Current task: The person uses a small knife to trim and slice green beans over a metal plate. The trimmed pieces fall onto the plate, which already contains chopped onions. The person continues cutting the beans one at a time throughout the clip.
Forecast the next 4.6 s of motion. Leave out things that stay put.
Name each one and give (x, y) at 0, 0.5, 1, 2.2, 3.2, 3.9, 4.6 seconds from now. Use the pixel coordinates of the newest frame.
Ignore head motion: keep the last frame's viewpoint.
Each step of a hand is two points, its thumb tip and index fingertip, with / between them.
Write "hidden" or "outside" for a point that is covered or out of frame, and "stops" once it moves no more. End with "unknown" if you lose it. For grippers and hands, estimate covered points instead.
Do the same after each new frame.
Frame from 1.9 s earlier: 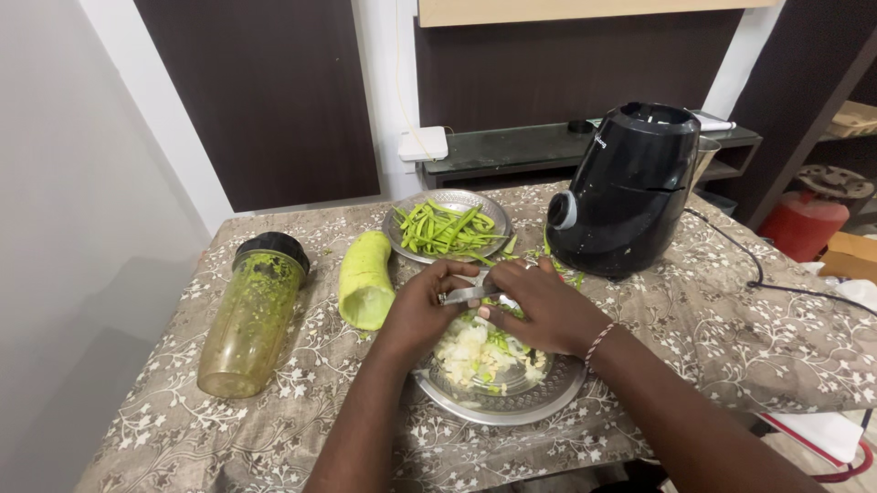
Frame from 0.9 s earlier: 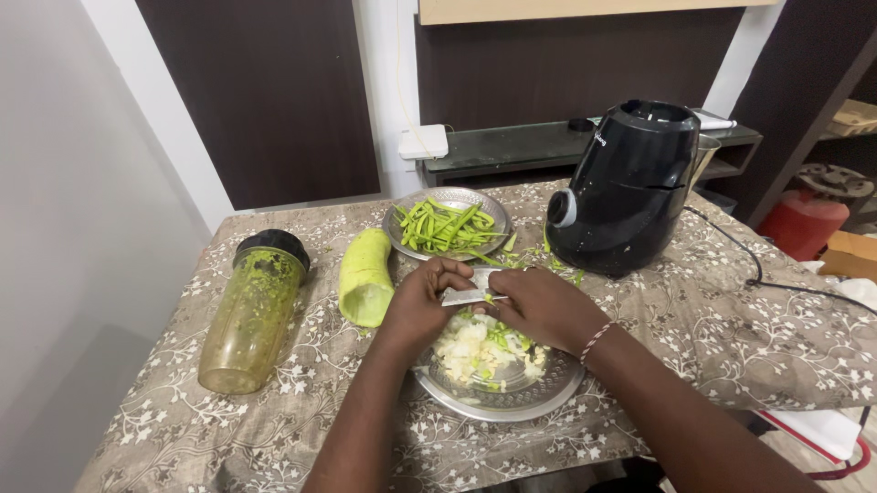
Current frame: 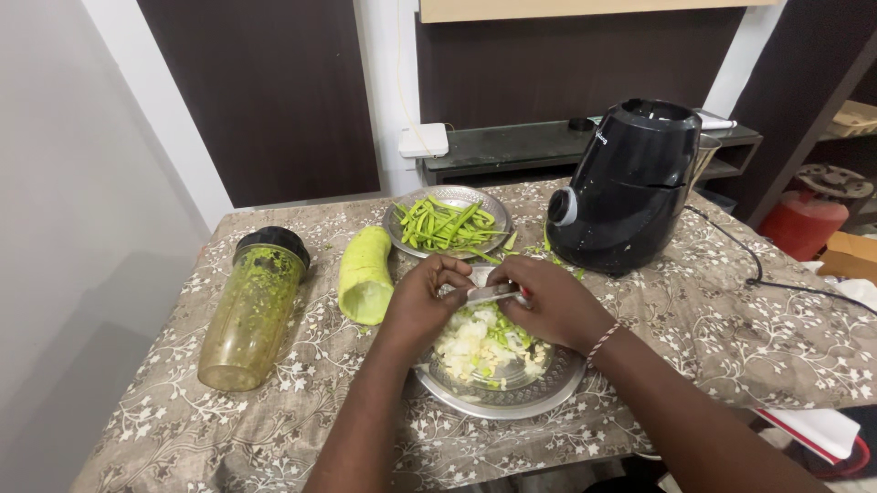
small red-handled knife: (499, 292) (507, 297) (506, 260) (480, 291) (501, 291) (511, 299) (520, 307)
short green bean piece: (470, 292) (482, 294) (481, 292) (484, 293) (475, 292) (478, 297) (488, 296)
left hand: (472, 294)/(470, 271) (471, 297)/(469, 275) (476, 297)/(475, 282) (479, 303)/(464, 267) (475, 295)/(463, 265) (478, 300)/(464, 269) (482, 305)/(483, 288)
right hand: (502, 306)/(497, 288) (505, 308)/(509, 288) (500, 299)/(509, 252) (484, 304)/(497, 291) (503, 308)/(498, 288) (509, 315)/(511, 291) (495, 302)/(495, 287)

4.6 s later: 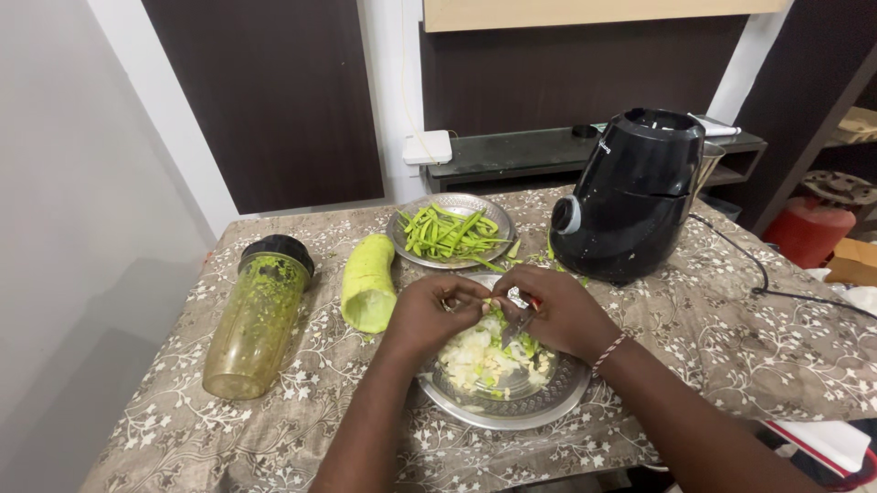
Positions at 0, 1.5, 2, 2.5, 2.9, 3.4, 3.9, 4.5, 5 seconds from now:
small red-handled knife: (522, 314) (582, 265) (523, 251) (472, 234) (465, 243) (456, 238) (448, 233) (511, 214) (545, 234)
whole green bean: hidden hidden hidden hidden hidden hidden hidden (461, 232) (466, 256)
left hand: (484, 311)/(486, 294) (489, 305)/(484, 295) (462, 286)/(469, 292) (456, 281)/(468, 291) (460, 280)/(472, 289) (462, 283)/(474, 292) (460, 282)/(474, 291) (458, 279)/(463, 272) (470, 281)/(471, 277)
right hand: (498, 309)/(498, 294) (559, 263)/(551, 244) (522, 262)/(518, 240) (471, 241)/(469, 232) (469, 250)/(473, 246) (453, 243)/(444, 236) (460, 256)/(459, 246) (483, 231)/(485, 235) (507, 248)/(502, 246)

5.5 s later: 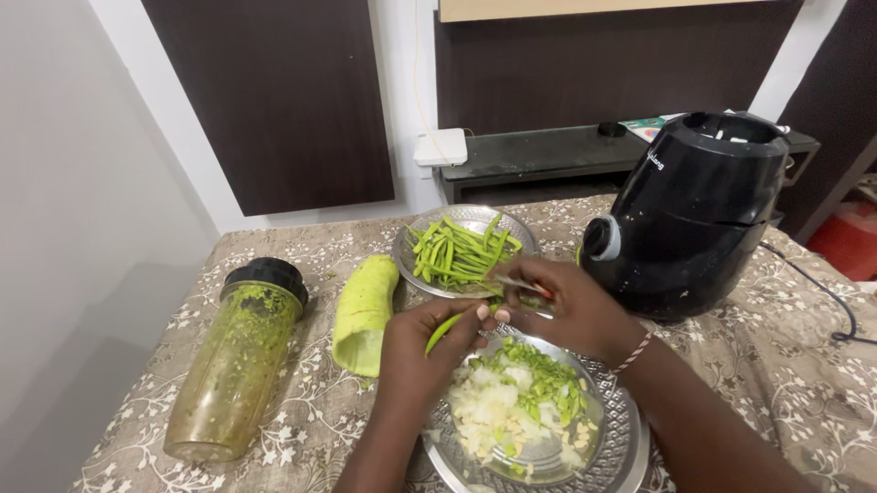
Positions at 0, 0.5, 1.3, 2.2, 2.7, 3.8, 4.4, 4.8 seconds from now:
small red-handled knife: (528, 286) (506, 303) (510, 304) (526, 284) (523, 295) (528, 293) (564, 261) (602, 271)
whole green bean: (452, 323) (457, 322) (460, 320) (476, 310) (492, 317) (488, 328) (490, 323) (508, 328)
left hand: (480, 313)/(490, 304) (478, 318)/(482, 328) (483, 318)/(488, 321) (484, 314)/(482, 311) (502, 333)/(497, 327) (491, 324)/(486, 318) (490, 326)/(485, 317) (488, 332)/(484, 316)
right hand: (497, 321)/(488, 282) (486, 339)/(498, 297) (487, 344)/(505, 302) (515, 290)/(503, 272) (500, 303)/(494, 300) (502, 296)/(494, 300) (528, 258)/(528, 252) (577, 280)/(583, 256)

